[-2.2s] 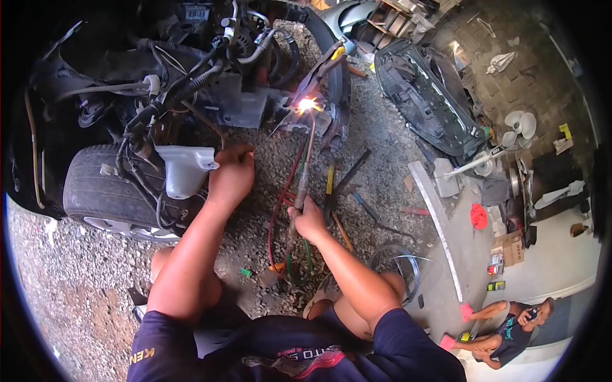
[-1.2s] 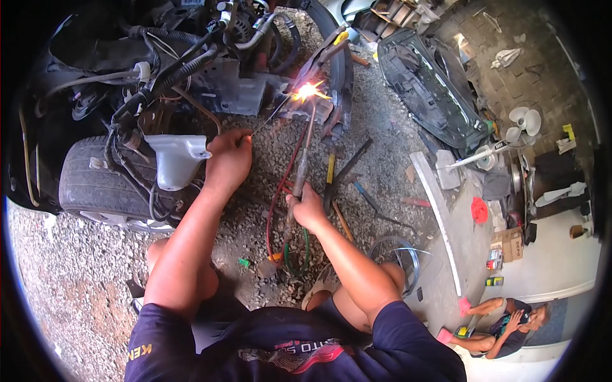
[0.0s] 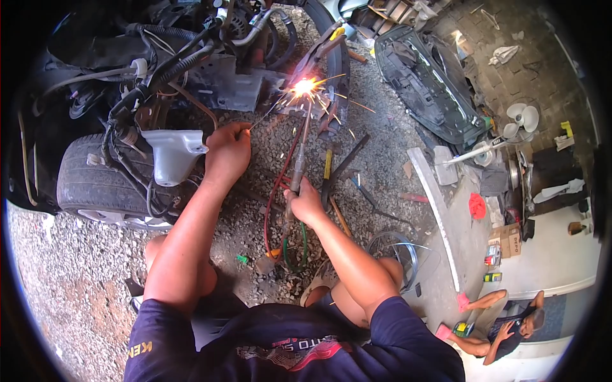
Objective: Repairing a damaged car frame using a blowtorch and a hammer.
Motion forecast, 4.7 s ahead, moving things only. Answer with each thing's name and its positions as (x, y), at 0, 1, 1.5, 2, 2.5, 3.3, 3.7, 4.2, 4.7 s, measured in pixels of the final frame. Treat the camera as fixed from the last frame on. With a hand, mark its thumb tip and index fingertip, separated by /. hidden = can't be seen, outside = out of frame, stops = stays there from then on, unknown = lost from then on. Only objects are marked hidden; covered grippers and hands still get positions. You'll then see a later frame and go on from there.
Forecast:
gas welding torch with red and green hoses: (299, 162) (298, 160) (298, 163) (298, 162) (255, 198) (258, 230) (257, 247) (267, 241) (268, 239)
wooden-handled hammer: (339, 215) (339, 215) (339, 215) (339, 215) (339, 215) (349, 213) (341, 131) (334, 118) (327, 98)
left hand: (247, 132)/(247, 127) (249, 144)/(251, 130) (243, 144)/(243, 133) (245, 151)/(249, 141) (267, 213)/(254, 218) (271, 235)/(261, 246) (276, 247)/(270, 261) (285, 244)/(285, 256) (287, 241)/(284, 256)
right hand: (286, 192)/(294, 181) (287, 192)/(295, 183) (287, 190)/(295, 183) (286, 190)/(294, 181) (256, 244)/(265, 233) (355, 226)/(357, 224) (368, 148)/(358, 145) (353, 123)/(343, 125) (346, 112)/(336, 111)

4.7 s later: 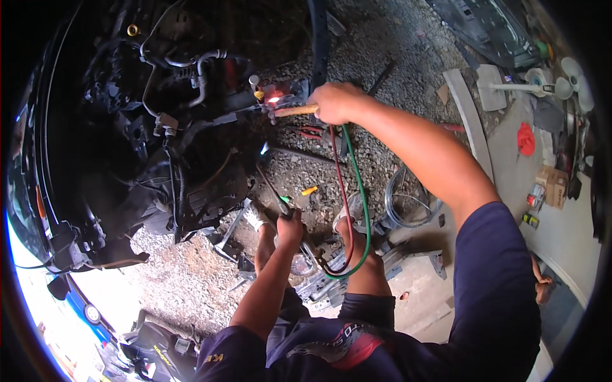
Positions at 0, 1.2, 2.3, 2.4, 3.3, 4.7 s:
gas welding torch with red and green hoses: (285, 208) (296, 206) (323, 207) (325, 208) (323, 209) (335, 206)
wooden-handled hammer: (295, 111) (444, 138) (296, 63) (297, 71) (297, 70) (339, 131)
left hand: (297, 209)/(298, 217) (303, 200)/(306, 208) (345, 203)/(346, 208) (347, 203)/(348, 207) (346, 205)/(346, 208) (354, 202)/(353, 209)
right hand: (319, 114)/(313, 109) (454, 171)/(445, 150) (315, 76)/(300, 67) (320, 83)/(308, 80) (320, 78)/(306, 70) (367, 116)/(351, 113)

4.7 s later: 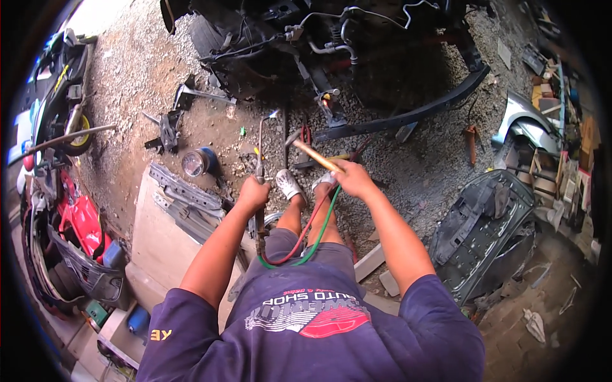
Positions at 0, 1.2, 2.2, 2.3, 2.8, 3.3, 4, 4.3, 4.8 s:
gas welding torch with red and green hoses: (259, 172) (258, 178) (258, 180) (259, 179) (258, 181) (251, 183) (239, 178) (235, 174) (241, 165)
wooden-handled hammer: (317, 156) (327, 123) (312, 137) (333, 129) (367, 105) (329, 109) (324, 101) (326, 99) (325, 95)
locking pliers with yellow grip: (327, 98) (327, 98) (327, 98) (327, 98) (327, 98) (332, 95) (323, 96) (322, 94) (315, 93)
left hand: (268, 185)/(261, 186) (264, 191)/(260, 192) (266, 193)/(261, 194) (267, 191)/(262, 193) (267, 193)/(263, 196) (260, 195)/(255, 196) (251, 192)/(248, 190) (246, 191)/(245, 188) (253, 186)/(251, 184)
right hand: (334, 173)/(332, 161) (333, 138)/(335, 130) (329, 160)/(334, 154) (338, 159)/(342, 156) (345, 97)/(341, 101) (338, 93)/(332, 93) (317, 96)/(318, 97) (320, 92)/(318, 96) (309, 91)/(310, 96)

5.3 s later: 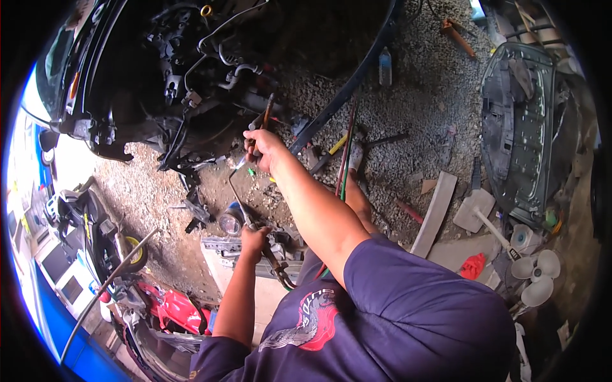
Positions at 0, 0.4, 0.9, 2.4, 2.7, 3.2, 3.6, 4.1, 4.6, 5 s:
gas welding torch with red and green hoses: (249, 220) (250, 224) (259, 214) (253, 225) (250, 220) (253, 217) (251, 210) (261, 192) (271, 218) (275, 225)
wooden-handled hammer: (265, 117) (265, 119) (274, 213) (257, 233) (264, 237) (264, 233) (269, 230) (275, 206) (325, 109) (305, 109)
locking pliers with yellow grip: (254, 125) (255, 126) (269, 124) (263, 118) (252, 158) (399, 143) (413, 106) stops
left hand: (269, 228)/(264, 226) (271, 229)/(267, 231) (269, 209)/(274, 219) (265, 226)/(267, 228) (263, 223)/(267, 223) (265, 221)/(266, 224) (267, 219)/(268, 222) (276, 194)/(275, 205) (276, 213)/(288, 223) (279, 217)/(289, 227)
right hand: (245, 131)/(249, 137) (244, 131)/(248, 140) (288, 232)/(295, 223) (254, 122)/(250, 132) (248, 167)/(253, 178) (408, 165)/(415, 169) (384, 177)/(388, 161) (301, 226)/(298, 209) (332, 126)/(330, 113) (313, 131)/(310, 118)

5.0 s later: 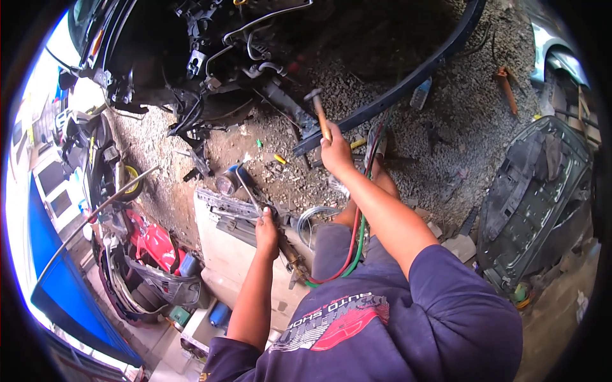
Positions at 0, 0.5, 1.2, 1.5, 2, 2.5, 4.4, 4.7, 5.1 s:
gas welding torch with red and green hoses: (261, 212) (262, 218) (258, 229) (261, 233) (266, 235) (270, 231) (256, 241) (252, 235) (249, 227)
wooden-handled hammer: (321, 117) (327, 117) (315, 97) (303, 90) (308, 96) (303, 96) (311, 154) (405, 161) (423, 153)
left hand: (266, 208)/(273, 216) (268, 213)/(275, 220) (263, 229)/(272, 232) (265, 232)/(268, 234) (271, 235)/(277, 240) (274, 230)/(275, 234) (258, 239)/(269, 241) (243, 227)/(256, 230) (233, 211)/(248, 214)
right hand: (321, 142)/(323, 127) (322, 145)/(326, 129) (307, 128)/(312, 113) (297, 126)/(301, 108) (300, 125)/(301, 106) (298, 128)/(295, 110) (312, 181)/(311, 171) (402, 189)/(406, 195) (428, 187)/(432, 182)

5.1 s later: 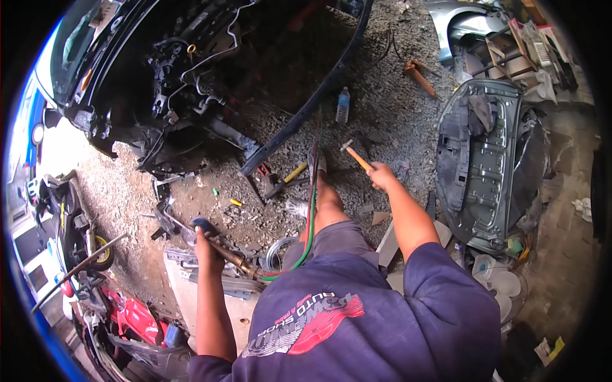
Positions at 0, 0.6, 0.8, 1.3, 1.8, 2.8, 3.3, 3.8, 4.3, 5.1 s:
gas welding torch with red and green hoses: (212, 243) (237, 209) (241, 197) (287, 127) (280, 128) (286, 129) stops
left hand: (196, 226)/(210, 231) (212, 186)/(232, 191) (220, 175)/(239, 182) (229, 171)/(220, 169) (221, 166)/(218, 172) (216, 151)/(213, 158) (210, 151)/(209, 156) (216, 151)/(215, 157) (214, 149)/(212, 155) (210, 149)/(209, 154)
right hand: (366, 171)/(369, 168) (283, 254)/(254, 211) (286, 237)/(254, 200) (313, 162)/(308, 154) (298, 148)/(299, 148) (310, 146)/(304, 145) (310, 146)/(304, 144) (307, 147)/(304, 145) (305, 147)/(303, 144) (304, 142)/(304, 141)

